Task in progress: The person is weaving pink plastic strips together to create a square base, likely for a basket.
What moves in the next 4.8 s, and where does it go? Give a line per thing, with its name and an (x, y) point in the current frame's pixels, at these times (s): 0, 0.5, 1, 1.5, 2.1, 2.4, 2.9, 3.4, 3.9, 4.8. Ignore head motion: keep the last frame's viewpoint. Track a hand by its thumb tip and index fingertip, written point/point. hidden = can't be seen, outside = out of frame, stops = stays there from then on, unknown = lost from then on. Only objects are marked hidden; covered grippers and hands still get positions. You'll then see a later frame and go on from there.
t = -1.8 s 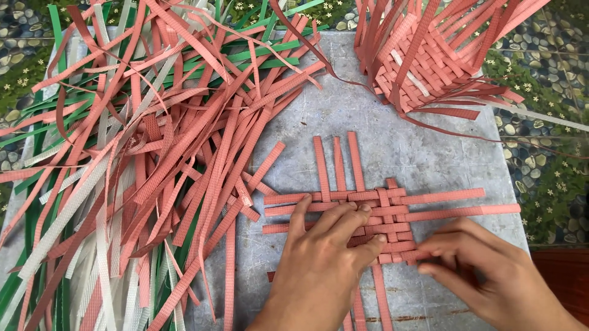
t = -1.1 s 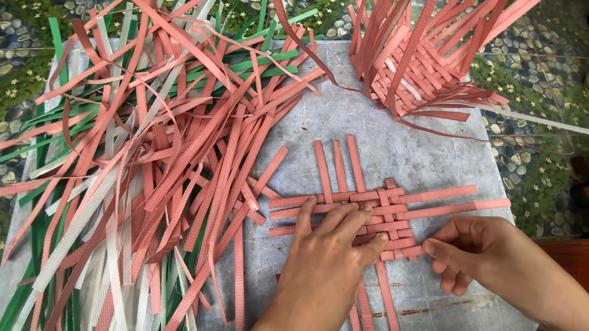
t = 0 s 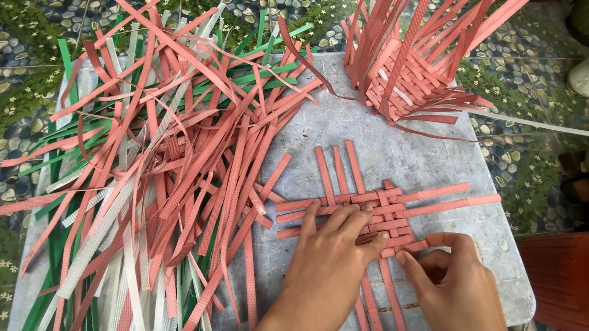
left hand: (359, 256)/(383, 242) (354, 256)/(380, 240) (355, 258)/(381, 238) (359, 259)/(382, 238) (366, 269)/(386, 237) (351, 257)/(387, 237) (349, 255)/(386, 237) (392, 265)/(386, 242) (361, 263)/(388, 242) (375, 256)/(391, 241)
right hand: (400, 257)/(429, 248) (400, 257)/(425, 248) (396, 260)/(420, 248) (391, 254)/(422, 245) (398, 261)/(418, 241) (381, 268)/(419, 240) (386, 265)/(414, 237) (397, 284)/(411, 236) (418, 243)/(426, 260) (415, 256)/(412, 210)

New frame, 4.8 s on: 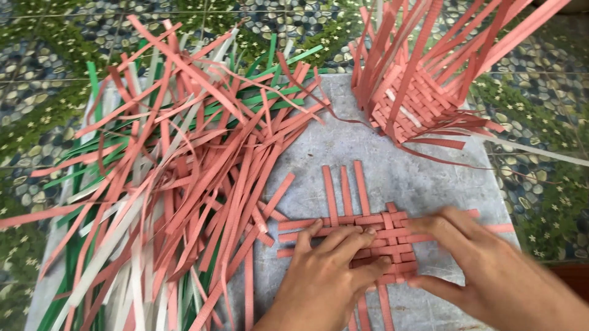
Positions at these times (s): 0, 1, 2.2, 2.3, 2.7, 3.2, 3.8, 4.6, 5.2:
left hand: (367, 283)/(383, 269) (371, 280)/(382, 251) (336, 294)/(335, 204) (339, 297)/(336, 204) (356, 301)/(346, 208) (353, 305)/(348, 216) (358, 289)/(351, 224) (345, 288)/(351, 276) (344, 278)/(340, 250)
right hand: (409, 285)/(407, 238) (404, 300)/(398, 185) (409, 297)/(413, 184) (397, 310)/(400, 191) (376, 270)/(363, 218) (396, 292)/(385, 208) (394, 288)/(385, 209) (376, 283)/(371, 214) (370, 280)/(364, 214)

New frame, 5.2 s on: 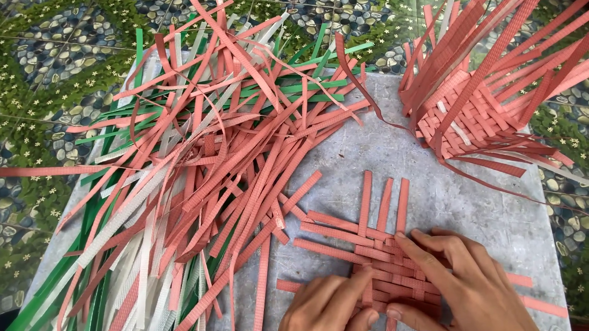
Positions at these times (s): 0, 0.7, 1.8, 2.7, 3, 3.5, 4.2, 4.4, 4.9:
left hand: (374, 305)/(370, 270) (363, 286)/(375, 283) (389, 308)/(372, 282) (368, 309)/(374, 282) (370, 300)/(371, 278) (361, 290)/(377, 281) (366, 305)/(365, 292) (372, 325)/(365, 287) (373, 299)/(358, 298)

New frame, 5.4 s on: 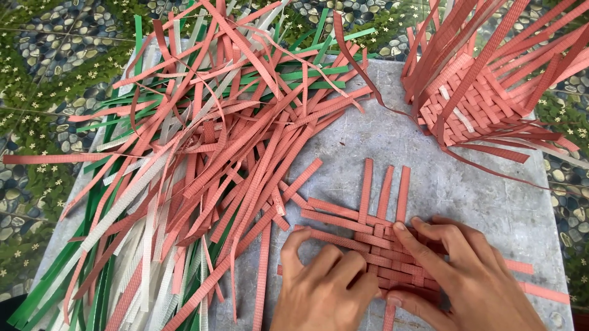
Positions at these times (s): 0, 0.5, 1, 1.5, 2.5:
flat pink woven square base: (397, 262) (393, 262) (395, 276) (398, 284) (395, 280)
left hand: (359, 271)/(359, 289) (384, 276)/(377, 275) (364, 290)/(375, 248) (358, 319)/(393, 222) (360, 321)/(396, 229)
right hand: (394, 298)/(396, 226) (394, 297)/(394, 228) (393, 325)/(409, 230) outside/(434, 229) (407, 330)/(424, 230)

